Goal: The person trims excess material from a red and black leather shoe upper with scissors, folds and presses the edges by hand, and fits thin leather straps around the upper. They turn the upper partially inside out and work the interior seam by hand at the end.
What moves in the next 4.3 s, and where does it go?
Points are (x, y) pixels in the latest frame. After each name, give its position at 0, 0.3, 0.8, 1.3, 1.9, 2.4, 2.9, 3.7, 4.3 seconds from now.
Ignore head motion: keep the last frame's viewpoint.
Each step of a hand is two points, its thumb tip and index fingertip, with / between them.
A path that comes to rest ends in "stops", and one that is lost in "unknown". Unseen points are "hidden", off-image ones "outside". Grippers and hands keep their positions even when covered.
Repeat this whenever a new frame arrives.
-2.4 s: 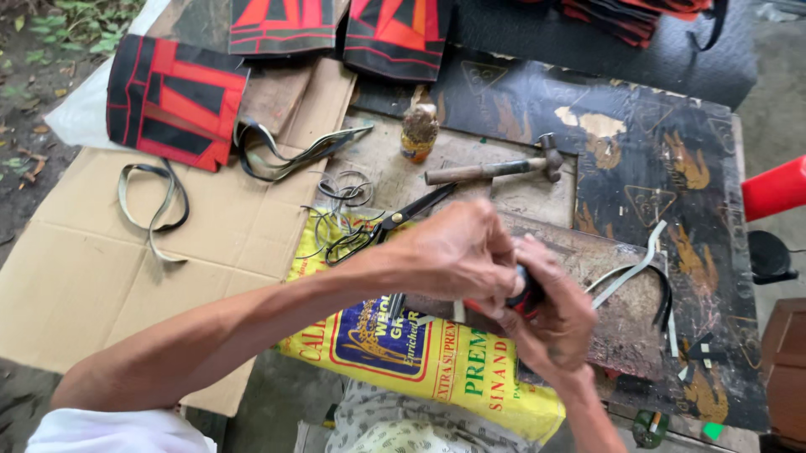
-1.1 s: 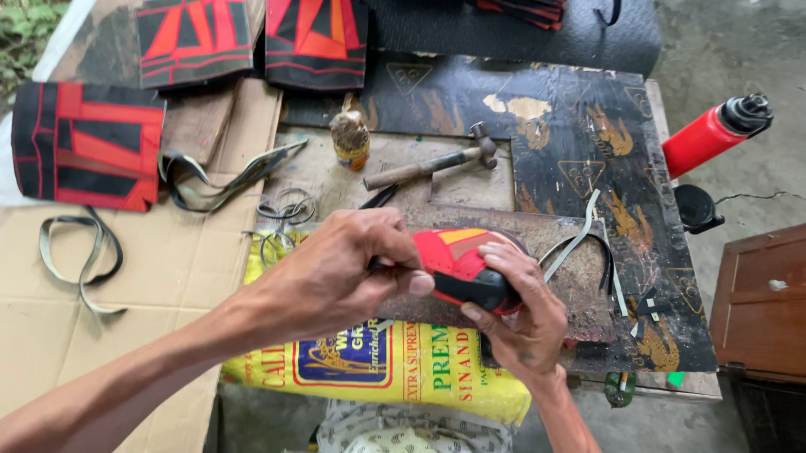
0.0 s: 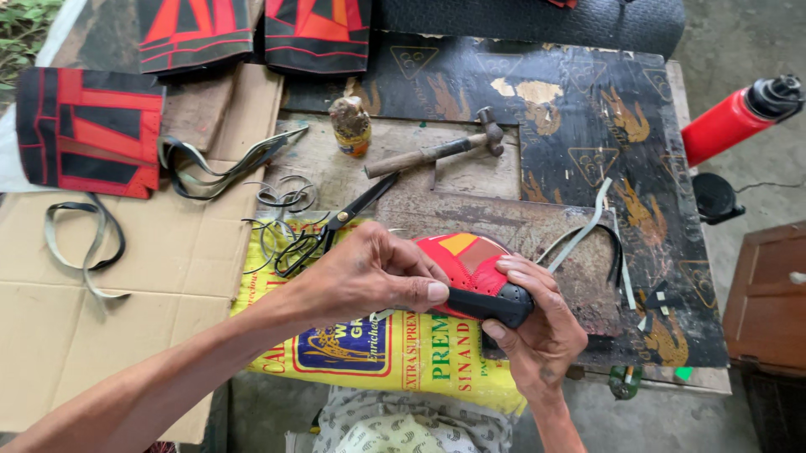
red and black leather upper: (471, 272) (479, 281) (485, 306) (496, 317) (495, 308) (494, 315) (494, 309) (494, 298) (490, 290)
thin black leather strap: (469, 302) (483, 317) (500, 353) (517, 370) (520, 364) (493, 343) (496, 335) (490, 313) (476, 292)
left hand: (443, 296)/(443, 300) (455, 312)/(457, 310) (475, 335)/(472, 340) (493, 353)/(483, 356) (501, 353)/(479, 356) (463, 328)/(440, 336) (470, 324)/(444, 330) (471, 305)/(459, 310) (456, 284)/(442, 277)
right hand: (480, 321)/(511, 273) (494, 338)/(523, 286) (514, 381)/(544, 324) (527, 402)/(563, 346) (534, 386)/(541, 357) (531, 379)/(533, 350) (530, 377)/(533, 346) (539, 384)/(512, 319) (517, 350)/(507, 300)

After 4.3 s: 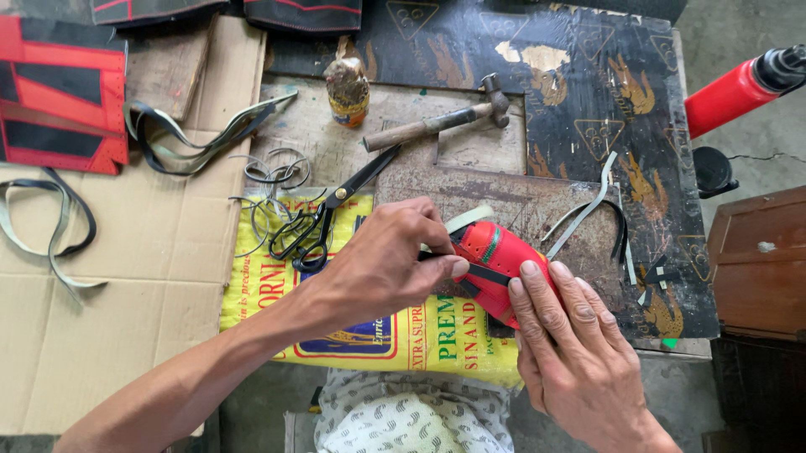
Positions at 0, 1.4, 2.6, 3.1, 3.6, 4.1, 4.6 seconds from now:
red and black leather upper: (501, 271) (494, 281) (496, 275) (483, 279) (489, 278) stops
thin black leather strap: (486, 273) (471, 286) (445, 290) (456, 286) (458, 282) stops
left hand: (467, 266)/(450, 258) (438, 274)/(413, 270) (479, 310)/(450, 302) (425, 278)/(418, 273) (426, 275)/(418, 272) (426, 271)/(420, 270) (427, 267)/(423, 265)
right hand: (526, 330)/(518, 280) (499, 357)/(507, 299) (495, 343)/(494, 292) (497, 344)/(491, 293) (502, 340)/(489, 290) stops

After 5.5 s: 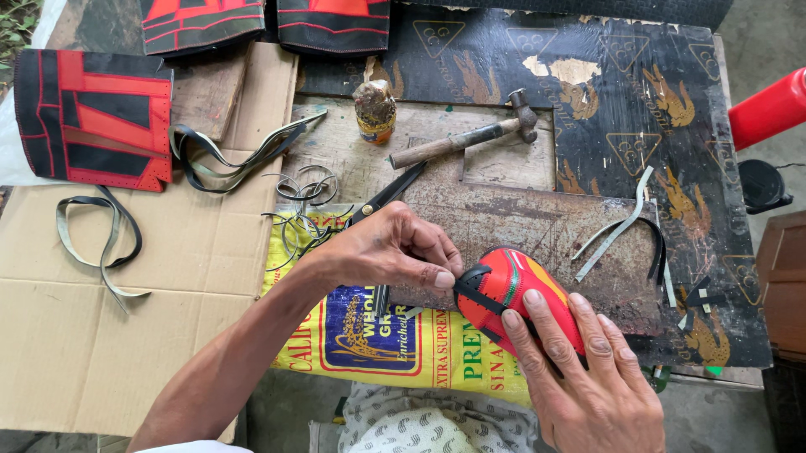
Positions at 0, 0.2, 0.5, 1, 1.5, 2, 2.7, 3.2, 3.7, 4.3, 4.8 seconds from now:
red and black leather upper: (514, 297) (517, 296) (515, 294) (549, 314) (442, 222) (457, 240) (495, 258) (504, 258) (513, 257) (509, 270) (502, 263)
thin black leather strap: (482, 299) (485, 296) (479, 283) (535, 315) hidden hidden (529, 281) (534, 286) (545, 286) (519, 288) (508, 283)
left hand: (443, 288)/(443, 284) (452, 284)/(452, 279) (457, 278)/(456, 277) (475, 282)/(480, 277) (541, 286)/(535, 286) (563, 300)/(548, 297) (493, 280)/(490, 278) (504, 280)/(504, 275) (519, 277)/(520, 273) (484, 271)/(480, 266) (463, 268)/(456, 256)
right hand: (530, 362)/(514, 311) (528, 358)/(515, 305) (504, 340)/(497, 282) (573, 372)/(592, 324) (516, 306)/(563, 248) (548, 320)/(554, 268) (541, 328)/(560, 271) (557, 336)/(572, 277) (566, 328)/(582, 272) (576, 332)/(560, 291) (576, 331)/(559, 292)

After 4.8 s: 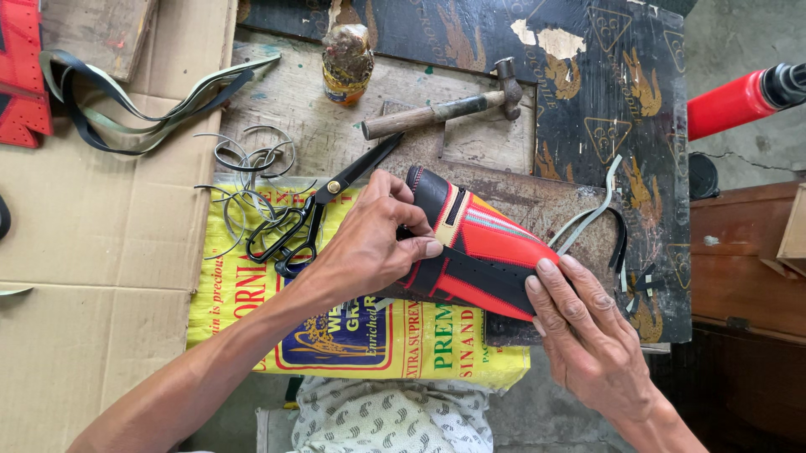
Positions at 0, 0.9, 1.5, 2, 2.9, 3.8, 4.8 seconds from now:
red and black leather upper: (476, 249) (476, 259) (470, 251) (472, 253) (469, 246) (481, 238) (479, 233)
thin black leather strap: (481, 271) (479, 279) (468, 272) (465, 278) (440, 259) (438, 243) (436, 233)
left hand: (435, 253)/(427, 239) (432, 257)/(427, 250) (433, 257)/(426, 249) (430, 267)/(424, 257) (414, 253)/(405, 251) (411, 240)/(410, 236) (402, 209)/(384, 190)
right hand: (542, 318)/(532, 281) (548, 320)/(530, 288) (506, 318)/(500, 268) (512, 320)/(492, 274) (498, 312)/(456, 259) (507, 298)/(459, 248) (507, 289)/(460, 237)

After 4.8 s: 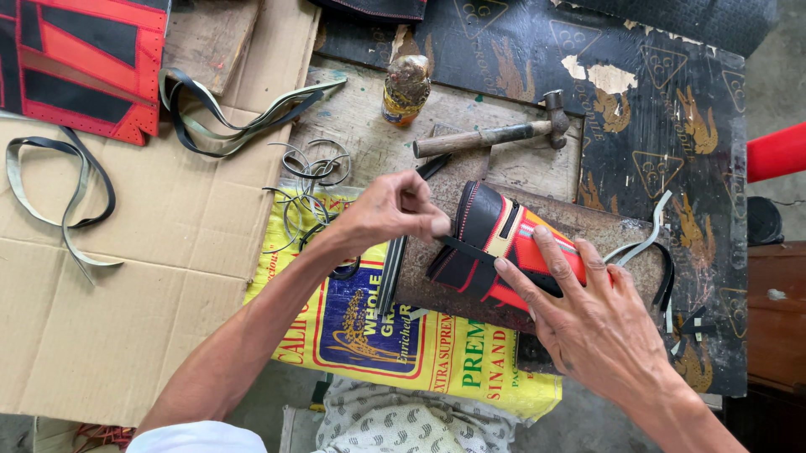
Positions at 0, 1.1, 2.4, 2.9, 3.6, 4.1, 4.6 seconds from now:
red and black leather upper: (516, 255) (516, 251) (515, 241) stops
black scissors: (426, 171) (426, 171) (361, 230) (369, 274) (410, 301) stops
thin black leather strap: (474, 252) (501, 263) (485, 232) (486, 230) (496, 233) stops
left hand: (442, 226)/(426, 207) (491, 257)/(494, 206) (346, 271)/(346, 272) (370, 356)/(363, 336) (408, 365)/(397, 342) (404, 363)/(402, 348) (412, 377)/(407, 370)
right hand: (541, 315)/(497, 257) (543, 308)/(512, 252) (548, 295)/(517, 239) (549, 292)/(520, 235) stops

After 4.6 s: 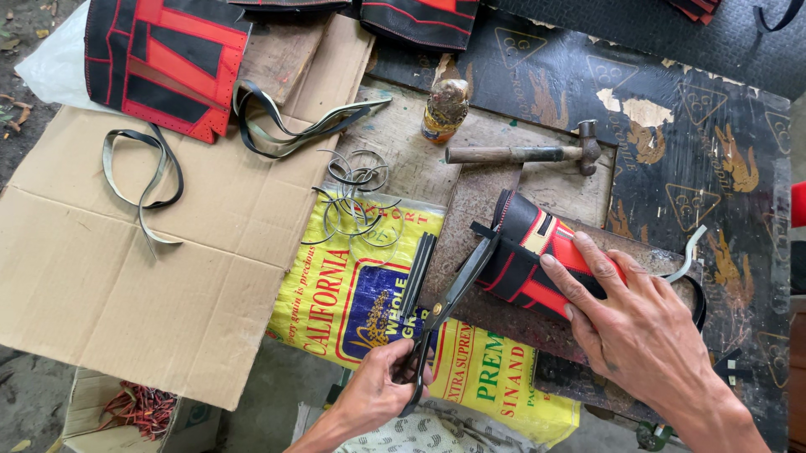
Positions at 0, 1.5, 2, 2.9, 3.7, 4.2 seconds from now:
red and black leather upper: (544, 258) (536, 261) (535, 263) (569, 272) (578, 232) (548, 218)
black scissors: (436, 311) (351, 268) (362, 254) stops
bunch of short black leather strips: (418, 274) (418, 274) (418, 274) (418, 274) (418, 274) (432, 253)
left hand: (426, 388)/(421, 380) (347, 311)/(336, 307) (507, 249)/(486, 215) (635, 238)/(701, 200) (416, 250)/(420, 236) (433, 224)/(431, 209)
right hand: (573, 314)/(548, 258) (568, 317)/(541, 259) (561, 322)/(532, 261) (592, 276)/(616, 253) (570, 292)/(596, 268) (559, 271)/(587, 271)

